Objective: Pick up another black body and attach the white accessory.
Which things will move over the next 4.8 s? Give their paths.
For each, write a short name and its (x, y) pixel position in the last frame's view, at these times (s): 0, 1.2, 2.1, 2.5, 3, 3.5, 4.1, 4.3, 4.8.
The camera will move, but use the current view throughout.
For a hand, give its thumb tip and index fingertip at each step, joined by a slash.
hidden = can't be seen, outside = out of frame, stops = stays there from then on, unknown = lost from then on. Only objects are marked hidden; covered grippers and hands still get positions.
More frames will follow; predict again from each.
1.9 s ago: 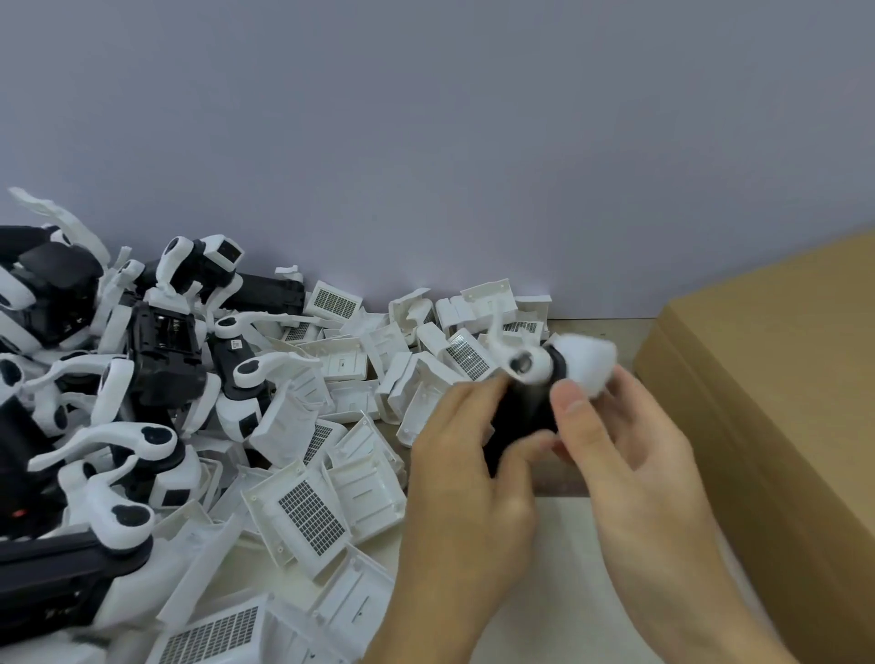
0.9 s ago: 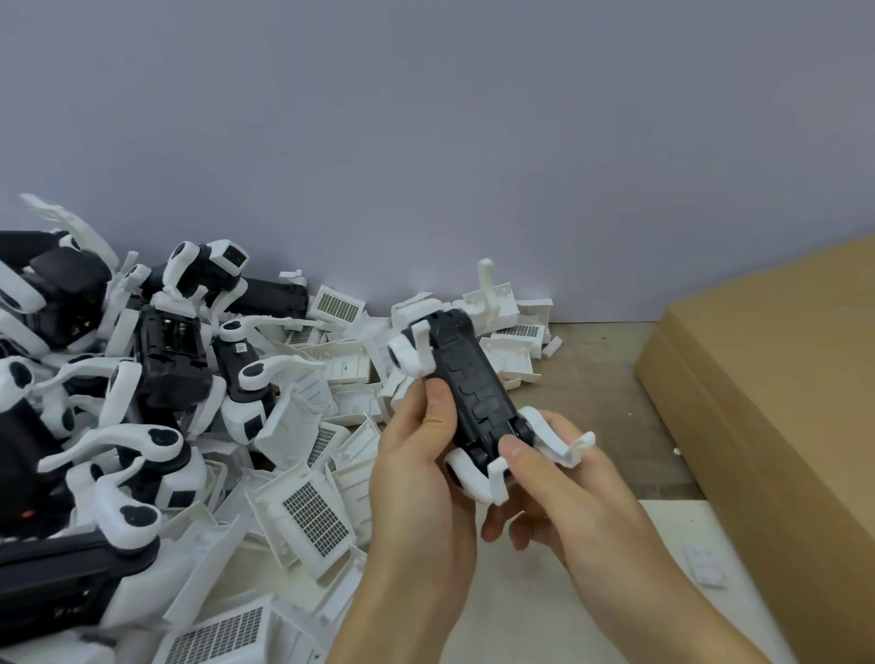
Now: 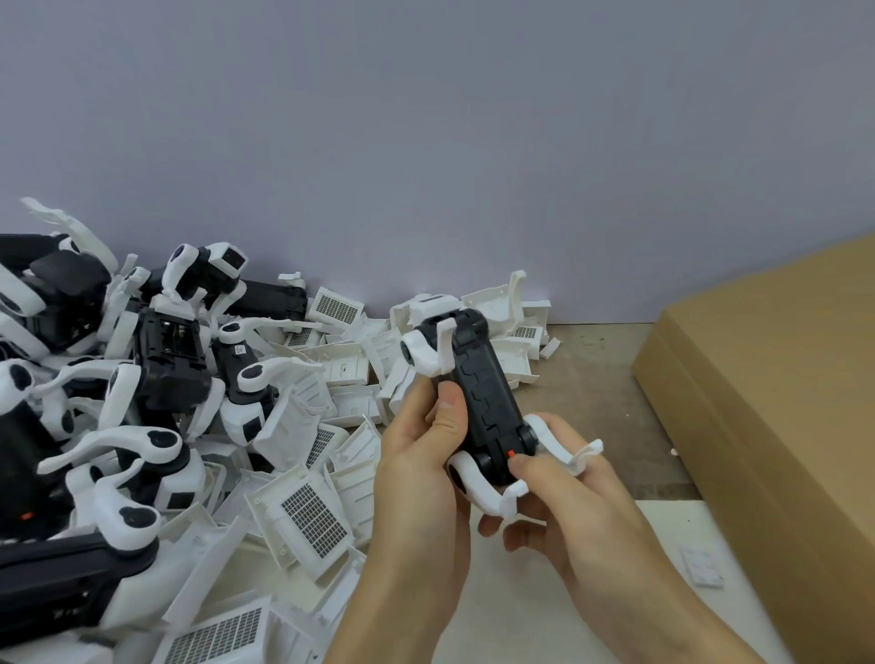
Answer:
black robot dog body with white legs: (479, 394) (478, 397) (435, 390) (278, 399) (315, 382) (421, 392) (458, 428) (481, 429) (480, 420)
white cover with grid panel: (357, 496) (357, 496) (357, 496) (357, 496) (397, 472) (561, 430) (578, 432) (566, 424) (511, 411)
left hand: (468, 391)/(503, 388) (462, 393)/(500, 393) (396, 375)/(461, 376) (273, 345)/(271, 357) (320, 329)/(300, 359) (430, 362)/(428, 372) (490, 405)/(477, 397) (487, 435)/(501, 400) (493, 409)/(508, 387)
right hand: (509, 460)/(476, 448) (499, 459)/(476, 450) (488, 447)/(461, 433) (412, 562)/(365, 514) (438, 482)/(442, 483) (559, 456)/(541, 425) (569, 448)/(562, 438) (555, 447)/(547, 411) (508, 427)/(500, 377)

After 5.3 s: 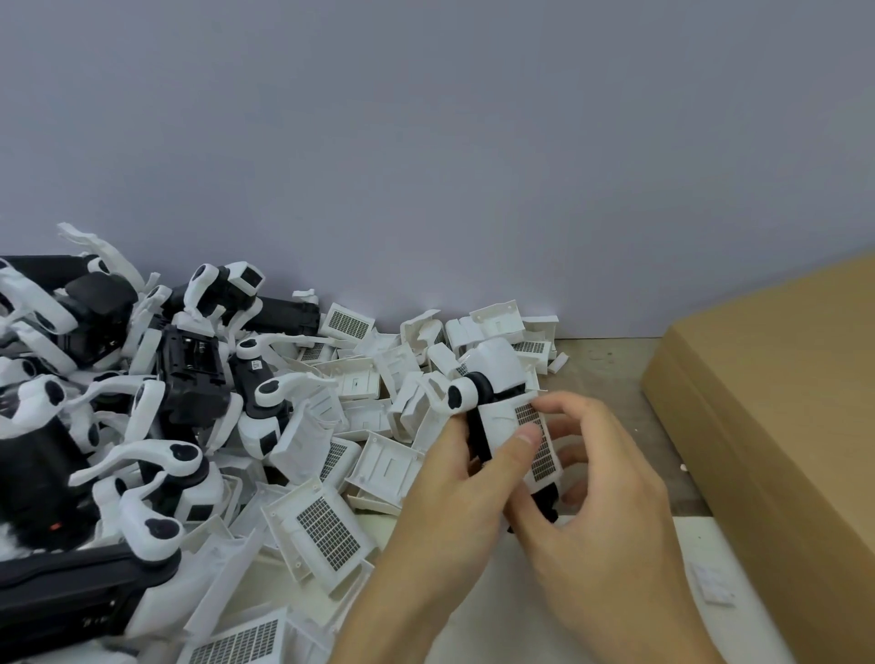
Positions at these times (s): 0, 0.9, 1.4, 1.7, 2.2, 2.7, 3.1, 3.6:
black robot dog body with white legs: (503, 435) (527, 452) (528, 461) (514, 445) (527, 436) (523, 432) (517, 417) (551, 416)
white cover with grid panel: (522, 441) (527, 462) (526, 466) (513, 442) (527, 434) (521, 427) (516, 408) (549, 391)
left hand: (535, 433)/(535, 404) (527, 413)/(544, 414) (519, 412)/(542, 433) (507, 403)/(533, 412) (532, 428)/(541, 411) (521, 435)/(533, 414) (545, 420)/(531, 408) (450, 382)/(472, 411)
right hand: (493, 472)/(518, 407) (563, 420)/(515, 427) (564, 423)/(520, 446) (529, 425)/(488, 443) (563, 430)/(516, 434) (540, 429)/(504, 431) (567, 417)/(529, 414) (568, 388)/(550, 412)

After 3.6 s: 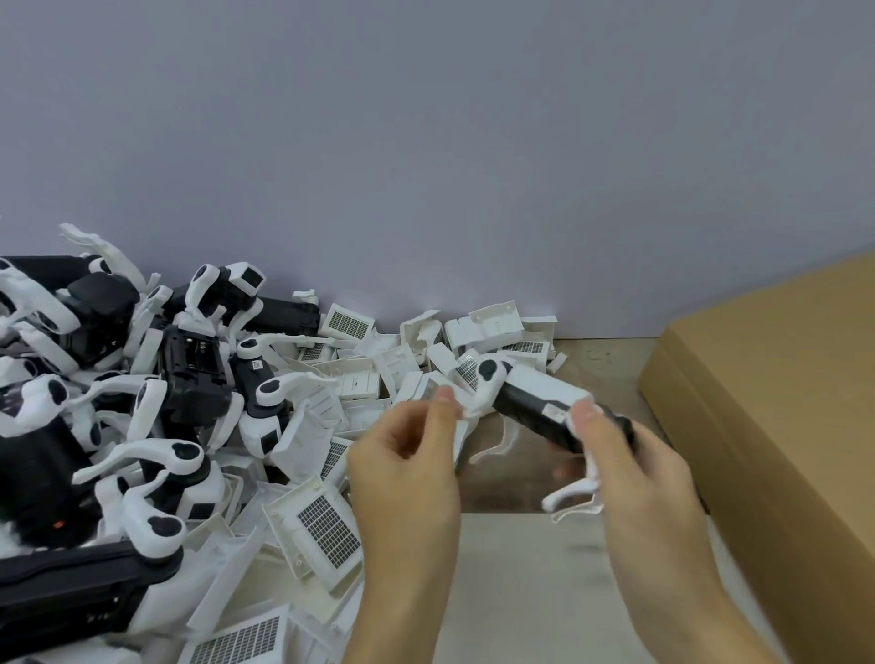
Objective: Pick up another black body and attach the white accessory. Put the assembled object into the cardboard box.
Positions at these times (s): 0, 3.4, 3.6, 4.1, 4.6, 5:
black robot dog body with white legs: hidden hidden (538, 360) (561, 399) (473, 381) (492, 413)

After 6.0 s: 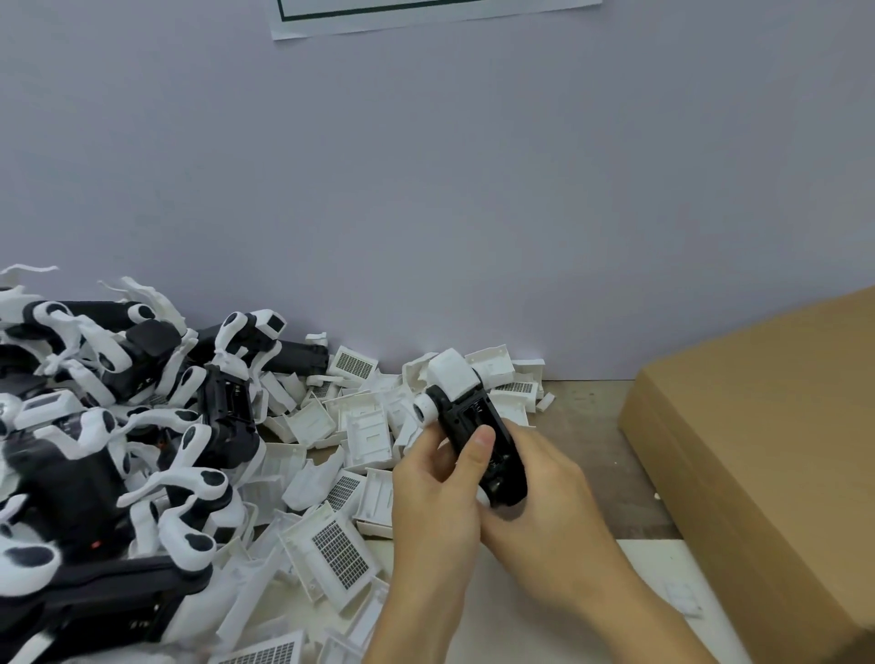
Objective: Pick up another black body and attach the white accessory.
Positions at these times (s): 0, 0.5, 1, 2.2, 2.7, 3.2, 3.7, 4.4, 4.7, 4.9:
black robot dog body with white legs: (479, 435) (533, 453) (498, 430) (453, 437) stops
left hand: (488, 431)/(489, 410) (533, 484)/(553, 441) (494, 438)/(494, 420) (427, 419)/(442, 405) (431, 424)/(441, 406) (435, 425)/(450, 410) (435, 425)/(446, 407) (438, 428)/(452, 409) (438, 428)/(448, 407) (435, 425)/(445, 405)
right hand: (457, 491)/(455, 429) (502, 428)/(530, 409) (502, 425)/(522, 376) (463, 492)/(449, 441) (463, 491)/(442, 443) (475, 490)/(445, 449) (481, 500)/(446, 445) (476, 500)/(444, 446) (483, 505)/(447, 447) (478, 495)/(450, 441)

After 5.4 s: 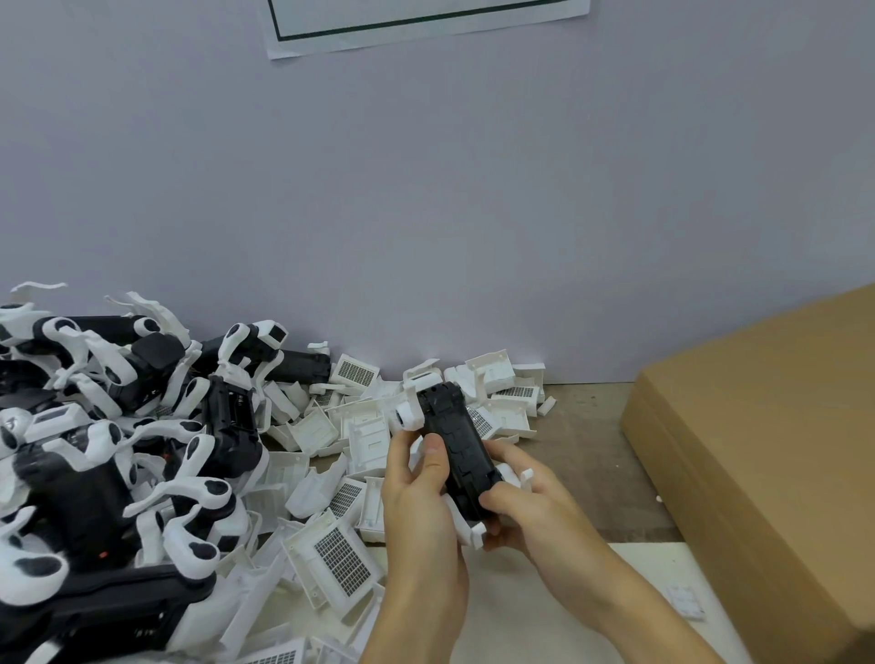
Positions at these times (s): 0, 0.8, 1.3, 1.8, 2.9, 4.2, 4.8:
black robot dog body with white legs: (458, 445) (428, 450) (437, 446) (430, 450) (320, 439) (437, 447) (467, 456)
white cover with grid panel: (372, 507) (372, 507) (372, 507) (372, 507) (372, 507) (530, 439) (474, 447)
left hand: (438, 434)/(440, 409) (409, 425)/(431, 420) (416, 429)/(439, 410) (415, 419)/(415, 410) (282, 415)/(314, 411) (440, 418)/(456, 421) (461, 419)/(513, 427)
right hand: (479, 501)/(446, 454) (526, 460)/(492, 419) (455, 512)/(429, 453) (506, 443)/(480, 414) (433, 532)/(411, 519) (543, 421)/(558, 398) (457, 439)/(479, 401)

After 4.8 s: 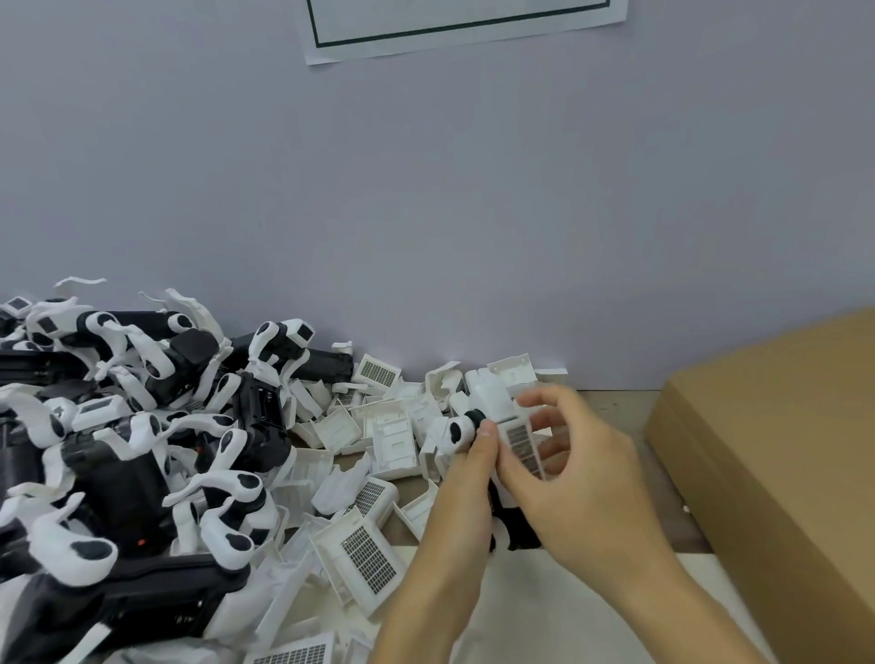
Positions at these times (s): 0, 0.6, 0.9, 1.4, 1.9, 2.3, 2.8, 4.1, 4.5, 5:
black robot dog body with white legs: (495, 459) (492, 461) (515, 474) (511, 467) (516, 462) (513, 452) (505, 438) (529, 454) (513, 472) (513, 453)
white cover with grid panel: (520, 449) (499, 465) (519, 481) (511, 471) (516, 465) (513, 452) (507, 433) (532, 436) (510, 475) (514, 453)
left hand: (490, 422)/(541, 432) (495, 422)/(513, 424) (527, 439)/(543, 441) (498, 424)/(520, 438) (505, 434)/(527, 438) (508, 425)/(527, 456) (523, 435)/(528, 433) (431, 410)/(466, 402) (456, 431)/(463, 418) (459, 420)/(475, 424)
right hand: (487, 441)/(510, 405) (509, 440)/(492, 441) (529, 434)/(491, 464) (518, 432)/(487, 441) (522, 428)/(489, 442) (530, 422)/(495, 461) (525, 430)/(500, 438) (553, 463)/(529, 441) (552, 508)/(505, 460) (526, 496)/(543, 413)

